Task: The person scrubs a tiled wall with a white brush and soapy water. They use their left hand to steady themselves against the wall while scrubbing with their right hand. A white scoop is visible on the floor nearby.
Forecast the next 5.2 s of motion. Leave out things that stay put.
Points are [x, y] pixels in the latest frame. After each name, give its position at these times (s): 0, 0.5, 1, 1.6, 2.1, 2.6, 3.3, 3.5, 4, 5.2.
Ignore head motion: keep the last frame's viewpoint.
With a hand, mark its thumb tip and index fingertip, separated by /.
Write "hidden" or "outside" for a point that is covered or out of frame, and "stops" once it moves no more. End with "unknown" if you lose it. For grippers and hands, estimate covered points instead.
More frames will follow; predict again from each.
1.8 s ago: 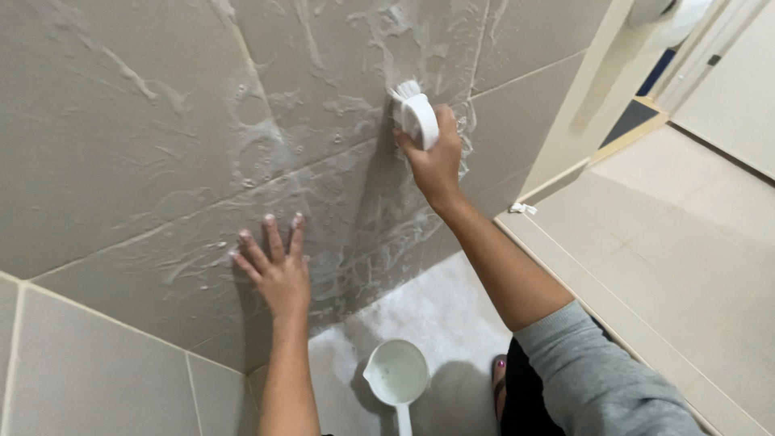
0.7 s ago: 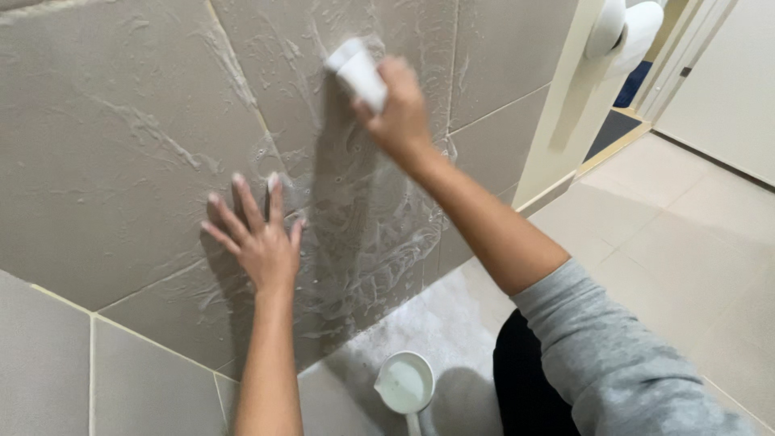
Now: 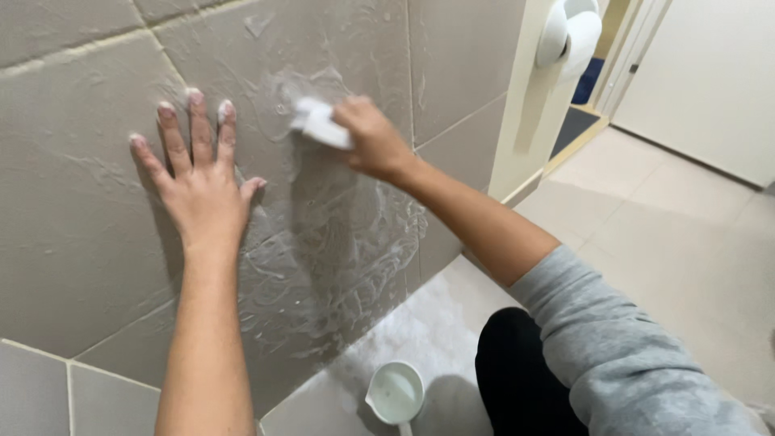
white scrub brush: [321, 124] [358, 106] [392, 87] [383, 73] [352, 119] [295, 124] [296, 151] [262, 85] [280, 65] [268, 222]
left hand: [265, 185]/[230, 100] [309, 212]/[305, 152] [313, 214]/[306, 153] [306, 243]/[306, 200] [278, 246]/[247, 205] [264, 259]/[202, 227] [261, 260]/[203, 225] [259, 259]/[203, 225] [262, 260]/[204, 225] [249, 267]/[208, 224]
right hand: [329, 139]/[332, 118] [358, 117]/[364, 99] [383, 101]/[396, 87] [370, 93]/[391, 77] [346, 135]/[362, 120] [304, 148]/[314, 134] [301, 165]/[307, 147] [266, 118]/[280, 97] [275, 89]/[287, 61] [278, 227]/[277, 218]

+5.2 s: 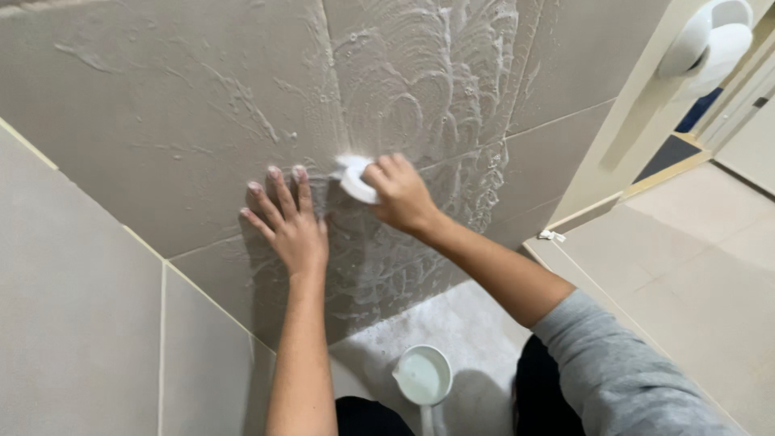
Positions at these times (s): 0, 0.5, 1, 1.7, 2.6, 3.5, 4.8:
white scrub brush: [357, 178] [342, 154] [327, 79] [265, 110] [198, 138] [181, 185] [263, 239]
left hand: [325, 219]/[302, 169] [309, 222]/[275, 177] [310, 222]/[263, 181] [308, 225]/[261, 182] [311, 226]/[253, 194] [293, 234]/[249, 215] [325, 273]/[280, 257]
right hand: [364, 185]/[367, 176] [349, 163]/[351, 153] [334, 108]/[341, 84] [296, 120]/[286, 101] [245, 142]/[212, 115] [198, 179]/[189, 174] [276, 241]/[283, 240]

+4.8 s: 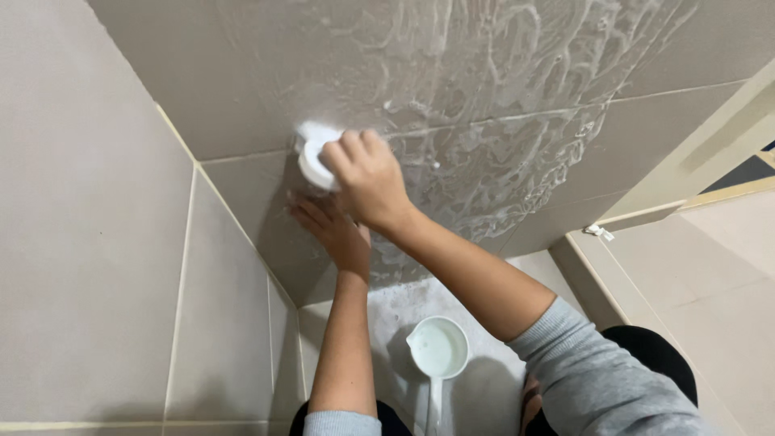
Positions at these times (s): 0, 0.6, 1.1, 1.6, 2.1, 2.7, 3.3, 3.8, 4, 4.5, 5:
white scrub brush: [317, 156] [400, 164] [436, 137] [451, 129] [531, 137] [509, 145] [575, 144] [617, 128] [570, 147] [577, 145] [580, 133]
left hand: [362, 219]/[320, 190] [363, 221]/[320, 187] [375, 219]/[320, 193] [363, 229]/[323, 190] [387, 218]/[329, 192] [425, 213]/[433, 168] [418, 216]/[430, 172] [423, 218]/[428, 171] [425, 217]/[430, 170] [417, 213]/[432, 171] [418, 213]/[432, 171]
right hand: [332, 163]/[340, 163] [409, 168]/[413, 162] [436, 148]/[450, 139] [453, 139]/[461, 135] [519, 152]/[538, 147] [507, 155]/[523, 149] [560, 150]/[578, 147] [591, 129]/[612, 129] [560, 153]/[582, 142] [561, 150]/[585, 142] [563, 142]/[586, 135]

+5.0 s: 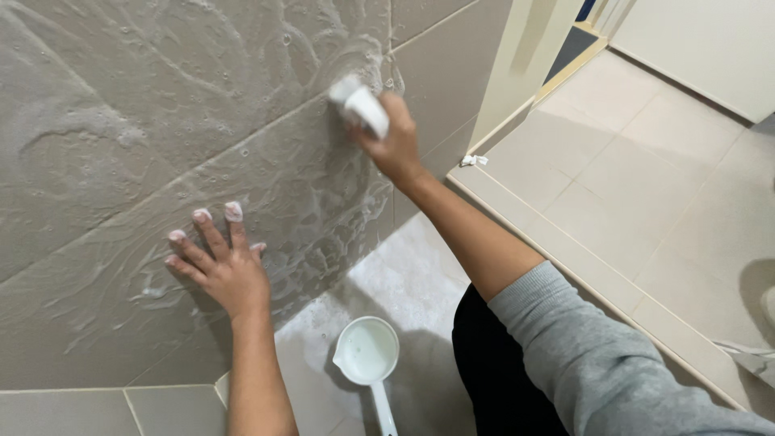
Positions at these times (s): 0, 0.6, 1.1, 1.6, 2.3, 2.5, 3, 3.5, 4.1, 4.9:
white scrub brush: [360, 107] [279, 72] [184, 110] [211, 221] [215, 223] [171, 235] [175, 249] [177, 241] outside outside
left hand: [255, 249]/[234, 206] [264, 252]/[233, 210] [253, 247]/[234, 210] [234, 268]/[190, 230] [257, 245]/[192, 229] [213, 251]/[162, 248] [193, 262]/[153, 270] [188, 259]/[148, 263] [54, 285]/outside [53, 316]/outside
right hand: [346, 124]/[367, 105] [275, 104]/[292, 75] [194, 140]/[214, 117] [216, 232]/[235, 215] [203, 265]/[231, 217] [253, 219]/[246, 161] [260, 224]/[221, 174] [266, 224]/[229, 171] stops

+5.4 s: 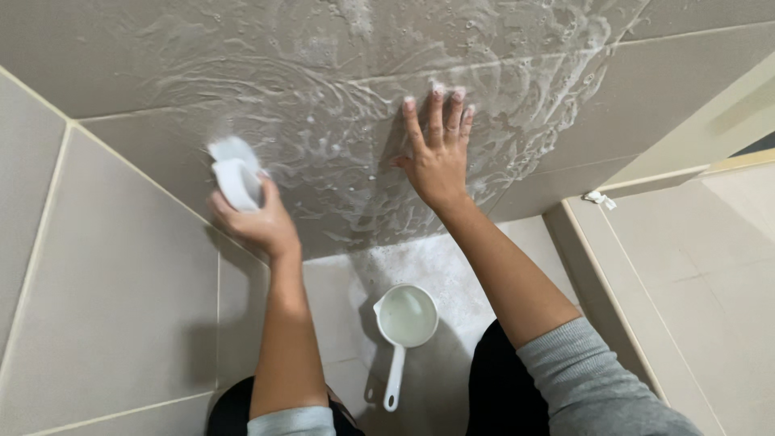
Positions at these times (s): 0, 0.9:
white scrub brush: [237, 173] [275, 147]
left hand: [266, 177]/[224, 185] [295, 155]/[271, 161]

